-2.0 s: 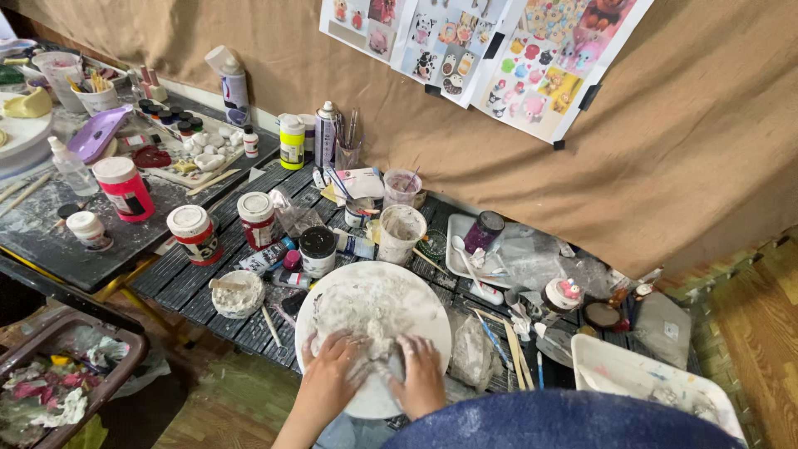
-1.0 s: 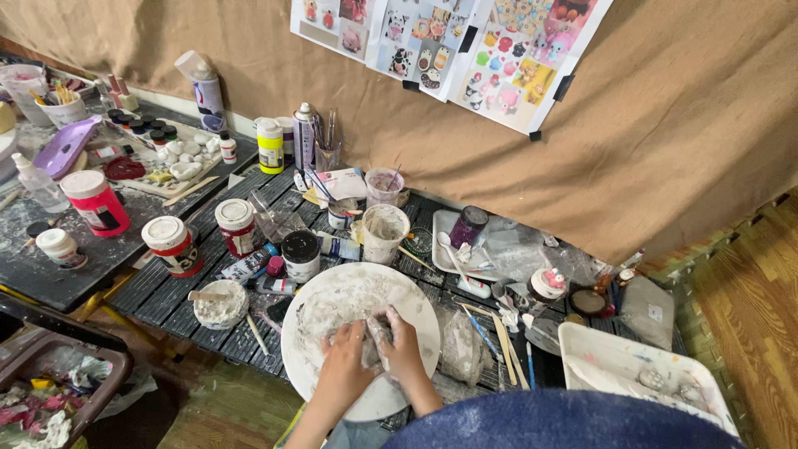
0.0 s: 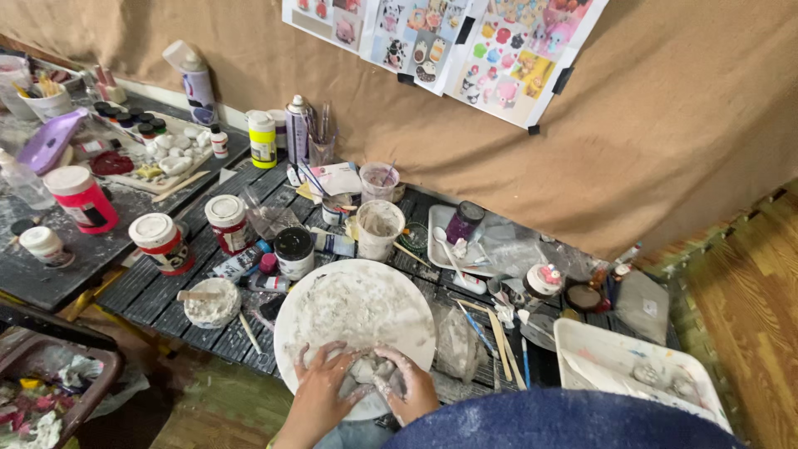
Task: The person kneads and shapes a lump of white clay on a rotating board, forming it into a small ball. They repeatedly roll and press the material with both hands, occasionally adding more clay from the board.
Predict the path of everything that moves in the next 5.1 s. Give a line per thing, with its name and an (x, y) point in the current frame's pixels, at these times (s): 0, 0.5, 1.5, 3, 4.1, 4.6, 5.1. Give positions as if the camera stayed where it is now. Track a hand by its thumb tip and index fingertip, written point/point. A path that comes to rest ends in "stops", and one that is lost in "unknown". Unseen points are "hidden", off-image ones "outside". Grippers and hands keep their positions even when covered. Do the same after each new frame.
smooth grey-white clay lump: (369, 370) (367, 376) (392, 370) (381, 386) (319, 358) (364, 369) (356, 391)
left hand: (368, 395)/(367, 349) (364, 392)/(355, 354) (368, 387)/(362, 360) (379, 395)/(371, 375) (325, 363)/(319, 337) (359, 389)/(348, 354) (363, 400)/(366, 374)
right hand: (382, 386)/(381, 352) (384, 390)/(388, 374) (389, 395)/(397, 354) (388, 400)/(390, 372) (413, 353)/(405, 340) (375, 378)/(374, 355) (378, 379)/(372, 366)

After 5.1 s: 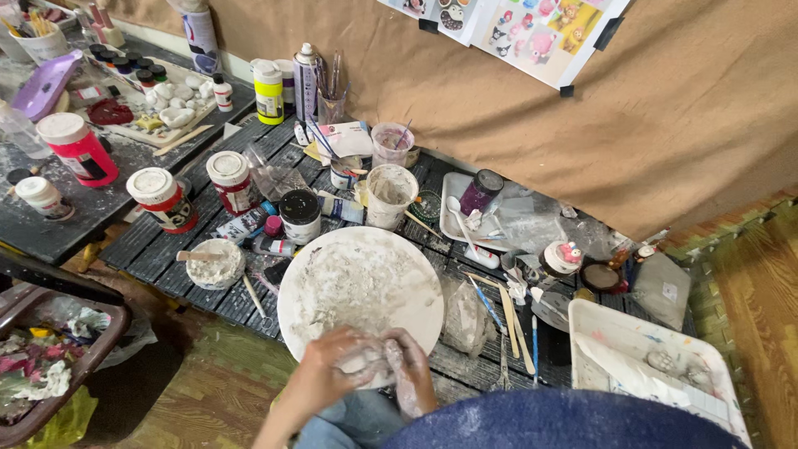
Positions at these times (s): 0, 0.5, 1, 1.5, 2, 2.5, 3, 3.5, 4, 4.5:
smooth grey-white clay lump: (365, 362) (328, 336) (338, 329) (341, 329) (344, 330) (347, 330) (317, 336) (346, 332) (320, 342) (338, 329)
rough grey-white clay lump: hidden hidden hidden (326, 286) (330, 266) stops
left hand: (373, 372)/(377, 346) (323, 323)/(326, 310) (352, 349)/(339, 309) (340, 345)/(328, 308) (372, 349)/(362, 316) (359, 333)/(351, 315) (333, 339)/(323, 309) (347, 332)/(340, 302) (304, 320)/(324, 345) (345, 338)/(340, 306)
right hand: (389, 351)/(382, 336) (447, 325)/(433, 314) (465, 324)/(449, 338) (475, 338)/(447, 326) (441, 332)/(427, 298) (500, 333)/(444, 287) (354, 333)/(363, 302) (406, 322)/(390, 304) (391, 337)/(399, 298) (397, 288)/(394, 254)

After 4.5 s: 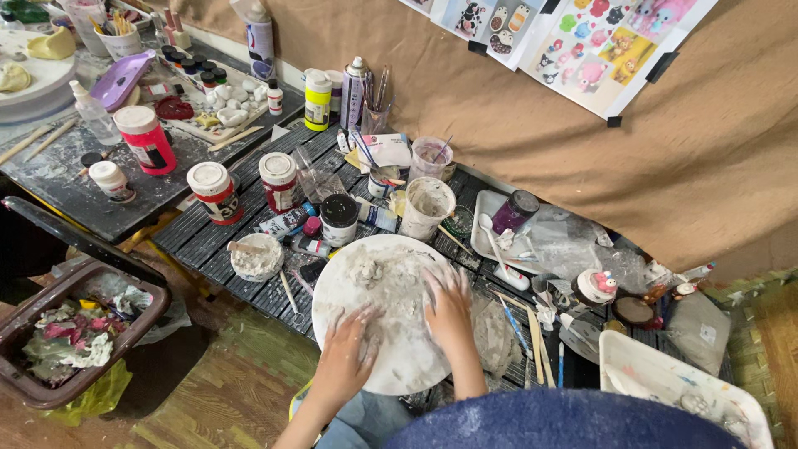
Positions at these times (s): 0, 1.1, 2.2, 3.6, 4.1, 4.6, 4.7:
left hand: (375, 344)/(372, 312) (363, 330)/(349, 299) (354, 327)/(346, 297) (359, 337)/(352, 303) (358, 335)/(353, 305) (377, 356)/(366, 328) (376, 359)/(367, 332)
right hand: (426, 301)/(426, 268) (420, 306)/(412, 289) (429, 303)/(407, 295) (391, 296)/(379, 270) (389, 290)/(389, 278) (397, 273)/(402, 265) (406, 274)/(412, 262)

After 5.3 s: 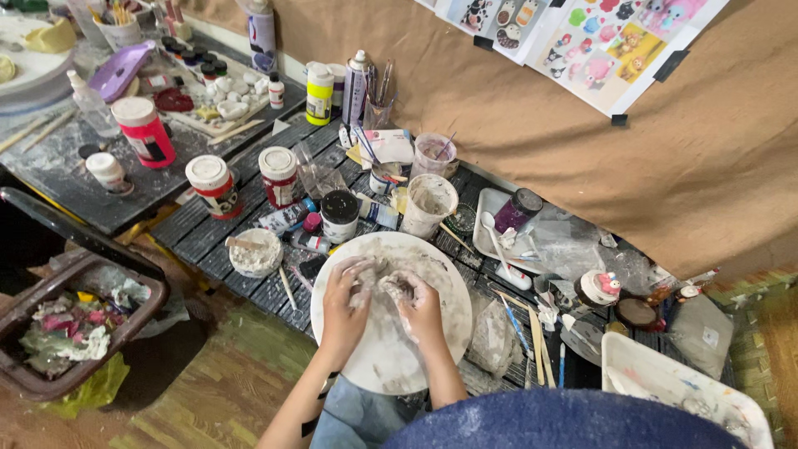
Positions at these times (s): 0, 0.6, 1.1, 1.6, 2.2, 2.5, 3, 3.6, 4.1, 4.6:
smooth grey-white clay lump: (363, 284) (377, 292) (377, 299) (353, 285) (350, 288) (361, 292) (381, 315) (430, 366) hidden hidden
left hand: (370, 290)/(371, 263) (378, 306)/(376, 282) (377, 305)/(373, 286) (365, 300)/(339, 265) (362, 296)/(346, 270) (373, 306)/(359, 275) (386, 317)/(382, 297) (404, 364)/(403, 318) (376, 334)/(408, 320) (356, 322)/(385, 296)
right hand: (393, 294)/(392, 276) (389, 293)/(391, 285) (397, 289)/(393, 287) (395, 297)/(393, 259) (383, 287)/(387, 282) (396, 286)/(394, 260) (411, 321)/(407, 296) (475, 346)/(445, 356) (407, 439)/(407, 347) (355, 440)/(357, 348)

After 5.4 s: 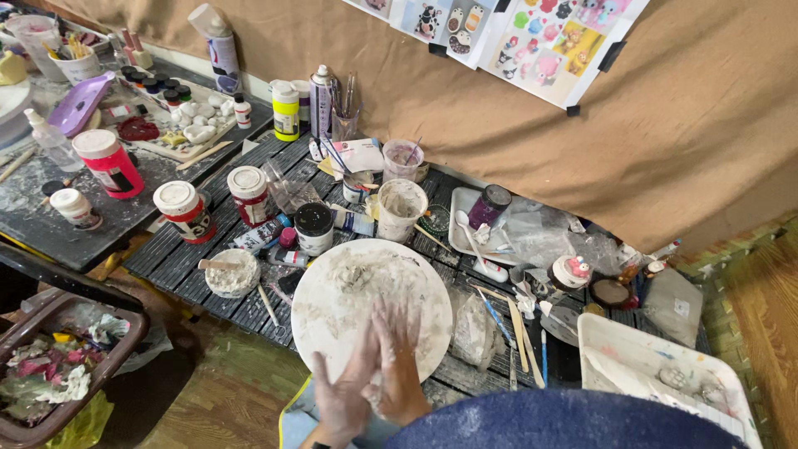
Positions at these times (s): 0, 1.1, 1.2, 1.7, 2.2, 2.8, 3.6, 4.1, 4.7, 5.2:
smooth grey-white clay lump: hidden (398, 359) (394, 382) hidden hidden (415, 354) (417, 361) (424, 360) hidden hidden
left hand: (313, 352)/(370, 318) (315, 375)/(384, 306) (353, 376)/(401, 312) (353, 345)/(400, 291) (395, 357)/(403, 305) (420, 343)/(422, 301) (418, 330)/(432, 289) (401, 338)/(428, 303) (375, 303)/(402, 281) (383, 319)/(408, 284)
right hand: (363, 389)/(376, 314) (372, 389)/(404, 326) (368, 398)/(399, 332) (393, 391)/(422, 322) (384, 407)/(415, 332) (441, 364)/(453, 304) (425, 370)/(451, 302) (423, 366)/(447, 300) (367, 340)/(393, 298) (386, 354)/(410, 292)

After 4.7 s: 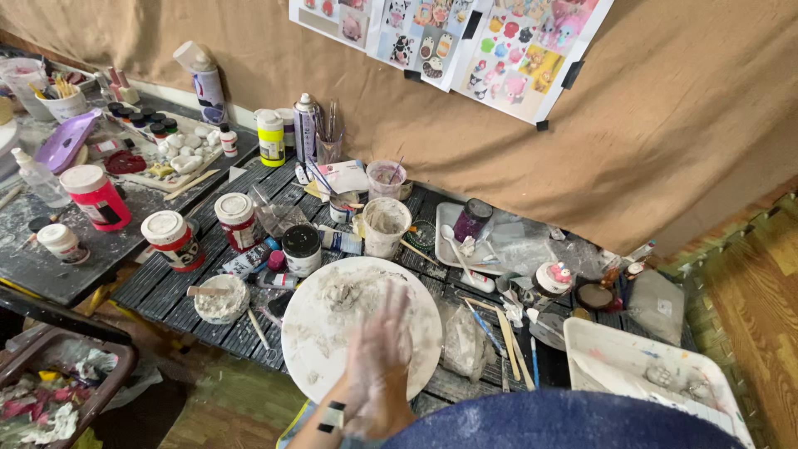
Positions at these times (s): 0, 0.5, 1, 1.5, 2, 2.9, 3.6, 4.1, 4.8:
left hand: (363, 311)/(390, 288) (371, 327)/(395, 291) (388, 346)/(378, 319) (395, 345)/(384, 315) (378, 343)/(374, 316) (387, 351)/(383, 318) (384, 353)/(382, 322) (378, 353)/(377, 323) (380, 349)/(373, 324)
right hand: (355, 349)/(378, 305) (374, 360)/(396, 298) (394, 328)/(393, 309) (408, 323)/(393, 313) (389, 322)/(387, 303) (388, 332)/(390, 317) (383, 341)/(395, 311) (378, 343)/(386, 319) (386, 338)/(388, 323)

